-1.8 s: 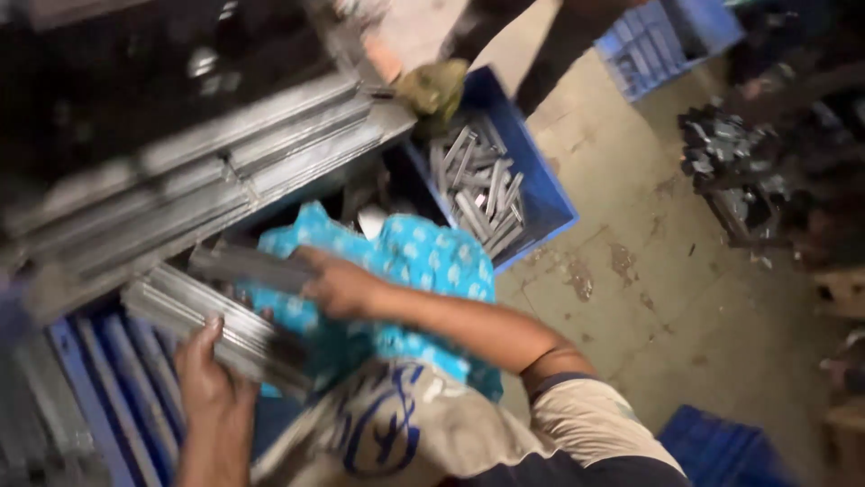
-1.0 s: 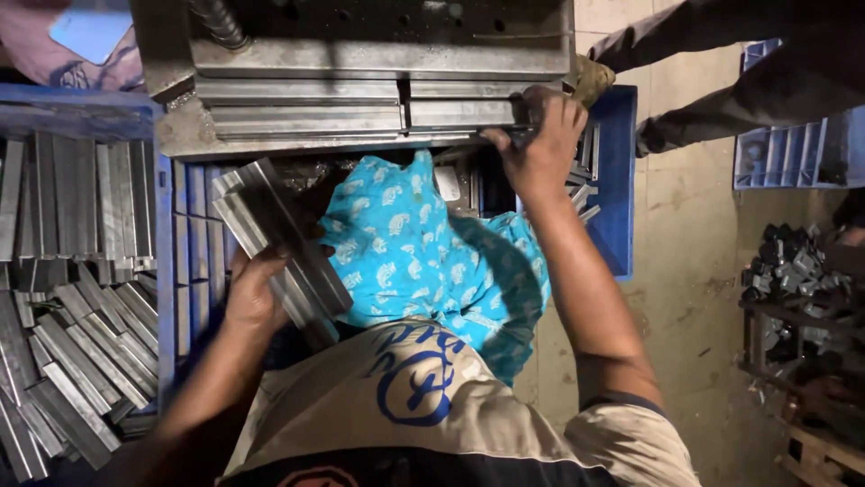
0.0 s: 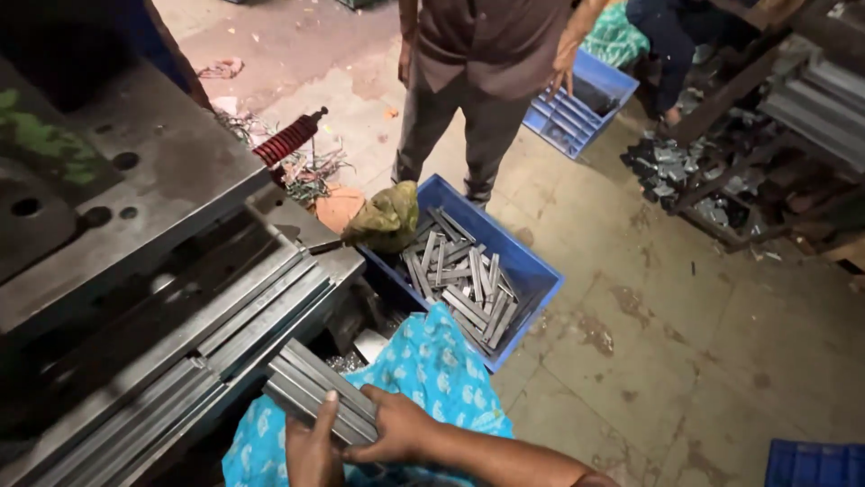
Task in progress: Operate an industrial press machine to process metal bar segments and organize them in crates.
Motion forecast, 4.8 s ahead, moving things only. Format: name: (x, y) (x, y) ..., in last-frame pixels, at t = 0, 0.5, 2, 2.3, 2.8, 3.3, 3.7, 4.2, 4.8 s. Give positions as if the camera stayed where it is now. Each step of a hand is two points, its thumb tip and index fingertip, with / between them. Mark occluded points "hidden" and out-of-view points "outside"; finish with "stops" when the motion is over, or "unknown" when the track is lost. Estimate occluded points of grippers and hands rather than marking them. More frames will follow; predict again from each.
bundle of metal bars: (322, 395) (336, 398) outside hidden hidden hidden hidden hidden hidden
square metal tube segment: hidden hidden hidden outside outside outside (248, 363) (242, 389) (237, 355)
square metal tube segment: hidden hidden hidden outside outside (347, 363) (392, 347) (409, 344) (362, 359)
left hand: (325, 401)/(315, 384) (341, 392)/(330, 369) outside outside outside outside/(252, 466) (275, 375)/(286, 348) (269, 396)/(277, 369) (242, 326)/(261, 309)
right hand: (348, 462)/(355, 401) (373, 422)/(369, 409) (198, 416)/(189, 397) outside outside (359, 409)/(366, 413) (397, 391)/(404, 398) (409, 385)/(420, 393) (387, 380)/(378, 403)

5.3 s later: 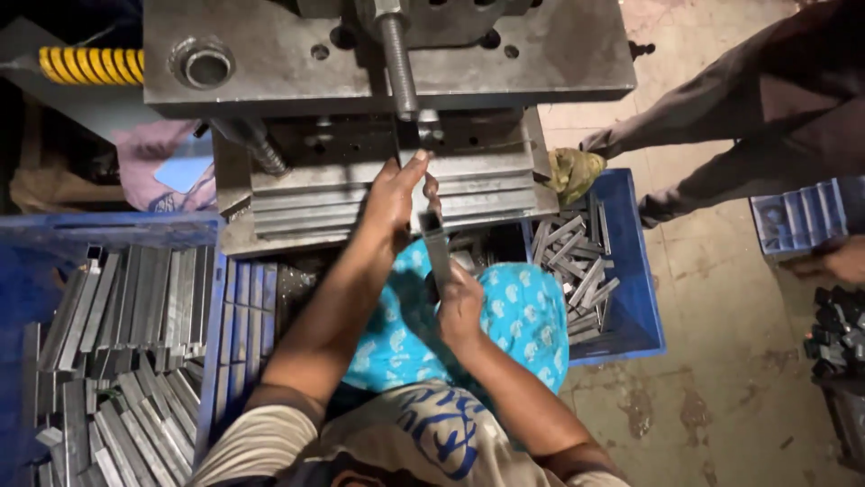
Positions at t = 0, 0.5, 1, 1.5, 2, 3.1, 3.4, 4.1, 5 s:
square metal tube segment: (411, 160) (410, 166) (409, 189) (409, 189) (404, 182) (447, 263) (471, 282) (419, 234) (616, 322)
square metal tube segment: (438, 257) (464, 286) (449, 330) (442, 315) (375, 214) (381, 207) (408, 197) (412, 168) (440, 188)
left hand: (423, 154)/(429, 158) (405, 182)/(420, 185) (403, 236)/(408, 215) (419, 240)/(417, 224) (386, 242)/(398, 231) (383, 216)/(398, 207) (414, 172)/(425, 170) (421, 156)/(420, 175) (463, 282)/(480, 305)
right hand: (444, 272)/(431, 270) (478, 318)/(462, 334) (482, 381)/(451, 354) (498, 323)/(461, 317) (400, 177)/(396, 201) (440, 291)/(442, 295) (481, 315)/(458, 324) (430, 266)/(418, 267) (568, 325)/(567, 335)

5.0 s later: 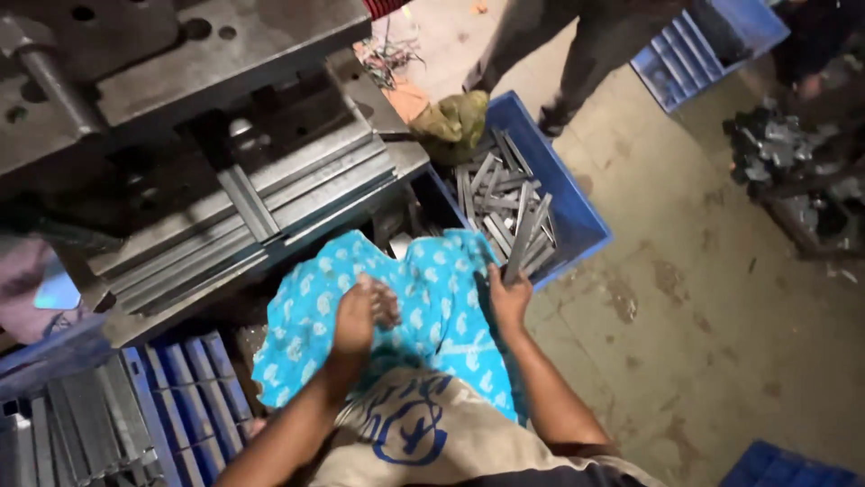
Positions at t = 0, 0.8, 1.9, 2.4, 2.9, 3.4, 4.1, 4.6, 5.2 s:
square metal tube segment: (522, 243) (479, 229) (485, 230) (487, 228) (487, 226) (487, 226) (490, 228) (478, 236) (481, 238)
olive green patterned cloth: (453, 124) (453, 124) (453, 124) (453, 124) (453, 124) (453, 124) (453, 124) (408, 45) (426, 57)
left hand: (358, 275)/(388, 288) (434, 166)/(446, 154) (291, 307)/(277, 277) (320, 229)/(311, 221) (324, 225)/(319, 224) (326, 221)/(323, 219) (334, 219)/(329, 217) (450, 61)/(403, 52) (450, 25)/(433, 20)
right hand: (487, 266)/(492, 275) (468, 253)/(476, 257) (473, 254)/(482, 253) (474, 253)/(481, 255) (474, 253)/(484, 252) (474, 251)/(484, 252) (477, 253)/(487, 252) (465, 263)/(475, 265) (467, 262)/(482, 263)

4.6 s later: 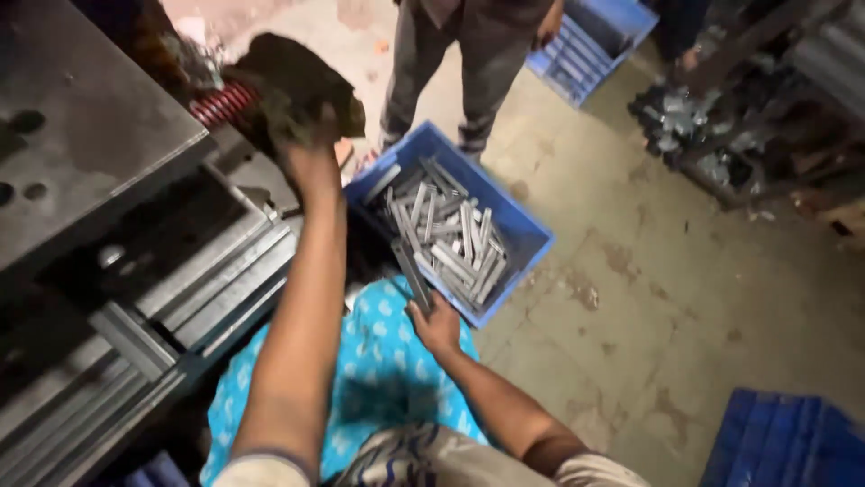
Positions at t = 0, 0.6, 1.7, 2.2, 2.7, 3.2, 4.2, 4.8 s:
square metal tube segment: (412, 277) (415, 282) (415, 264) (414, 268) (418, 247) (425, 290) (279, 411) (107, 410)
square metal tube segment: (132, 341) (132, 341) (132, 341) (132, 341) (132, 341) (132, 341) (132, 341) (120, 361)
olive green patterned cloth: (295, 92) (321, 95) (375, 151) (360, 141) (295, 143) stops
left hand: (329, 113)/(279, 111) (325, 69)/(309, 65) (353, 107)/(364, 114) (370, 147)/(377, 155) (416, 306)/(388, 266) (187, 366)/(151, 349) (280, 459)/(262, 419) (103, 398)/(124, 370)
right hand: (409, 305)/(421, 302) (410, 305)/(426, 300) (412, 289)/(429, 281) (408, 285)/(425, 281) (412, 283)/(427, 275) (427, 306)/(417, 315) (297, 361)/(303, 395) (139, 336)/(139, 358)

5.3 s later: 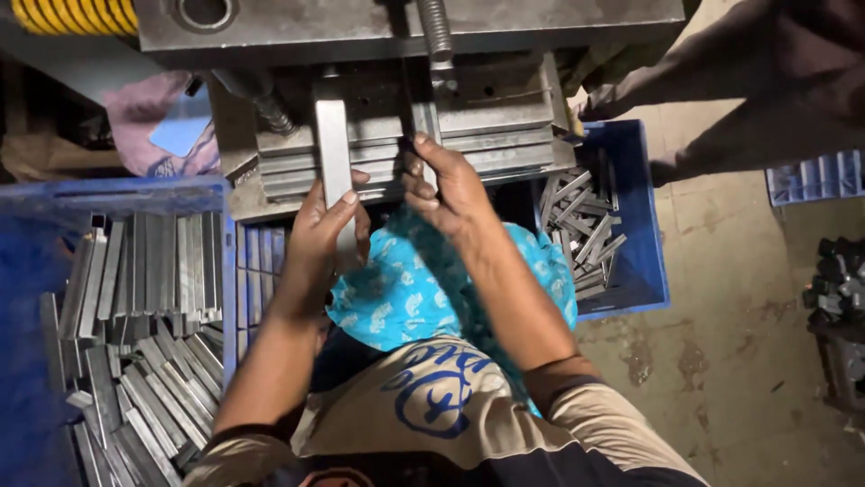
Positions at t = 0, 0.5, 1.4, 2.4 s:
square metal tube segment: (337, 173) (408, 149) (432, 133) (434, 94)
square metal tube segment: (424, 133) (501, 189) (429, 205) (406, 192)
left hand: (354, 195)/(364, 177) (419, 139)/(432, 128) (440, 92)/(439, 110) (417, 237)/(427, 220)
right hand: (410, 158)/(412, 173) (493, 233)/(484, 244) (456, 230)/(442, 230) (456, 114)/(432, 127)

